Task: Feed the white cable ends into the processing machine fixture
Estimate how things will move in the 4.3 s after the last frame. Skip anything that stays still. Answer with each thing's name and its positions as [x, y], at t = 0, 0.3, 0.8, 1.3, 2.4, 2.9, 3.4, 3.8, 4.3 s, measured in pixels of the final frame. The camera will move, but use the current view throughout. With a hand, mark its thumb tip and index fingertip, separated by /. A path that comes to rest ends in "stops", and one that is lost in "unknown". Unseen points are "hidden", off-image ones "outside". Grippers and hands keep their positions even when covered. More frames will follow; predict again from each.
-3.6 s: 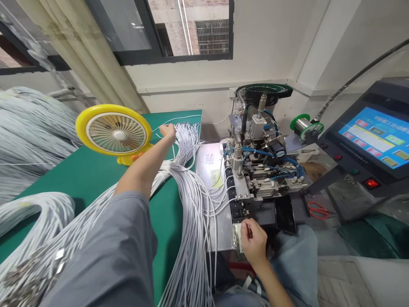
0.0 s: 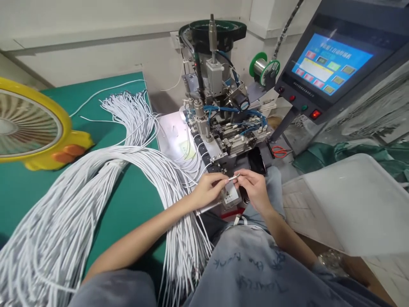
left hand: [229, 181]/[229, 186] [228, 183]/[233, 185] [226, 183]/[231, 183] [227, 183]/[233, 185] [222, 180]/[227, 181] [219, 176]/[218, 180] [213, 180]/[223, 172] [213, 180]/[222, 173] [215, 178]/[220, 174]
right hand: [237, 178]/[233, 176] [232, 178]/[231, 180] [231, 178]/[232, 185] [231, 178]/[228, 184] [229, 174]/[231, 182] [230, 168]/[227, 169] [228, 169]/[227, 172] stops

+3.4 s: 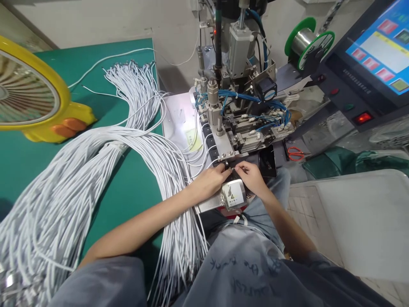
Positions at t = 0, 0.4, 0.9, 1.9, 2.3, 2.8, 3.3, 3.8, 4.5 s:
white cable: [189, 173] [189, 174] [188, 176] [189, 175] [189, 167] [200, 174] stops
white cable: hidden hidden hidden hidden hidden [190, 198] [186, 197] [187, 195] [187, 190]
left hand: [219, 178]/[230, 170] [219, 178]/[228, 171] [221, 177]/[227, 172] [212, 180]/[213, 184] [209, 173]/[211, 173] [248, 210]/[250, 198] [242, 193]/[243, 196] [238, 192]/[246, 189] [232, 185]/[234, 183]
right hand: [236, 167]/[235, 171] [236, 168]/[235, 171] [235, 168]/[235, 172] [237, 165]/[238, 171] [243, 178]/[241, 184] [231, 211]/[229, 217] [248, 190]/[245, 187] [246, 187]/[243, 191] [242, 184]/[244, 190]

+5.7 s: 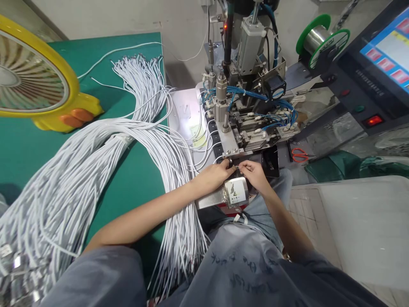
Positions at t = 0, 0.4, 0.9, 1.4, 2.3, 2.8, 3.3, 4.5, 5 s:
white cable: [193, 171] [194, 172] [192, 171] [186, 157] [199, 170] stops
left hand: [223, 173]/[234, 167] [225, 173]/[233, 166] [217, 175]/[216, 179] [214, 161]/[214, 162] [242, 183]/[245, 185] [240, 182]/[246, 182] [242, 183]/[245, 184] [241, 184]/[242, 185] [234, 178]/[236, 178]
right hand: [238, 166]/[238, 168] [238, 164]/[238, 166] [240, 163]/[241, 169] [200, 197]/[197, 192] [250, 182]/[248, 179] [247, 179]/[243, 180] [245, 176]/[241, 179] stops

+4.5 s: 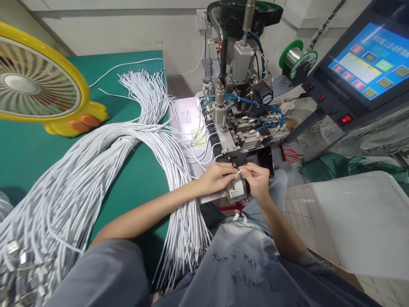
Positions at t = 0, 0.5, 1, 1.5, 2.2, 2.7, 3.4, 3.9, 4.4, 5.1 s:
white cable: [193, 176] [192, 174] [193, 173] [193, 173] [193, 173] [193, 172] [190, 163] [201, 171] stops
white cable: hidden hidden hidden hidden hidden hidden hidden [218, 217] [225, 216] [208, 211]
left hand: [239, 175]/[240, 177] [232, 172]/[234, 174] [224, 169]/[226, 169] [221, 171]/[231, 165] [224, 169]/[230, 165] [217, 173]/[216, 175] [214, 161]/[214, 161] [241, 187]/[239, 188] [245, 188]/[246, 192] [239, 174]/[239, 178]
right hand: [240, 170]/[237, 171] [240, 169]/[239, 174] [239, 162]/[236, 162] [236, 163]/[236, 166] [235, 162]/[236, 167] [239, 161]/[240, 167] [202, 195]/[200, 194] unknown

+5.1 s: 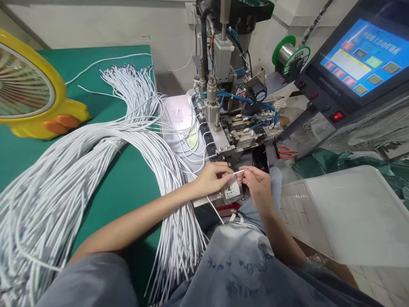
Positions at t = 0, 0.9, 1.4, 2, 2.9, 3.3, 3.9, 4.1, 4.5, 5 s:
left hand: [234, 175]/[235, 179] [234, 178]/[239, 176] [229, 176]/[236, 180] [229, 173]/[228, 176] [217, 172]/[226, 164] [217, 172]/[225, 164] [211, 173]/[212, 175] stops
right hand: [244, 170]/[238, 170] [240, 171]/[238, 178] [238, 175]/[236, 179] [237, 168]/[233, 168] [231, 162]/[230, 166] [230, 162]/[229, 164] [230, 163]/[233, 168] [234, 160]/[236, 166] [235, 161]/[233, 166] [236, 173]/[229, 178]

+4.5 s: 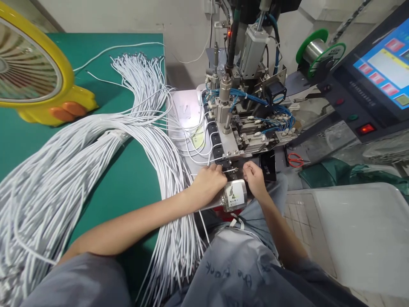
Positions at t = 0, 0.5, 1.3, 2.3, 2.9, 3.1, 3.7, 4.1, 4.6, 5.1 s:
white cable: [189, 175] [188, 174] [199, 184] [199, 184] [199, 184] [199, 184] [199, 184] hidden hidden hidden
white cable: [203, 223] [203, 223] [194, 188] [192, 185] [190, 185] [190, 185] [190, 177] [191, 176] stops
left hand: [216, 177]/[216, 180] [215, 176]/[215, 178] [246, 196]/[249, 191] [241, 185]/[241, 187] [242, 188]/[245, 191] [237, 185]/[240, 186] [224, 173]/[228, 172] [224, 174]/[233, 168] [223, 174]/[233, 167] [217, 176]/[218, 178]
right hand: [242, 166]/[239, 170] [243, 181]/[235, 185] [249, 194]/[251, 191] [246, 182]/[241, 184] [247, 185]/[242, 188] [247, 184]/[246, 190] [244, 170]/[240, 169] [239, 168]/[238, 170] [239, 167]/[238, 170] [237, 165]/[239, 171]

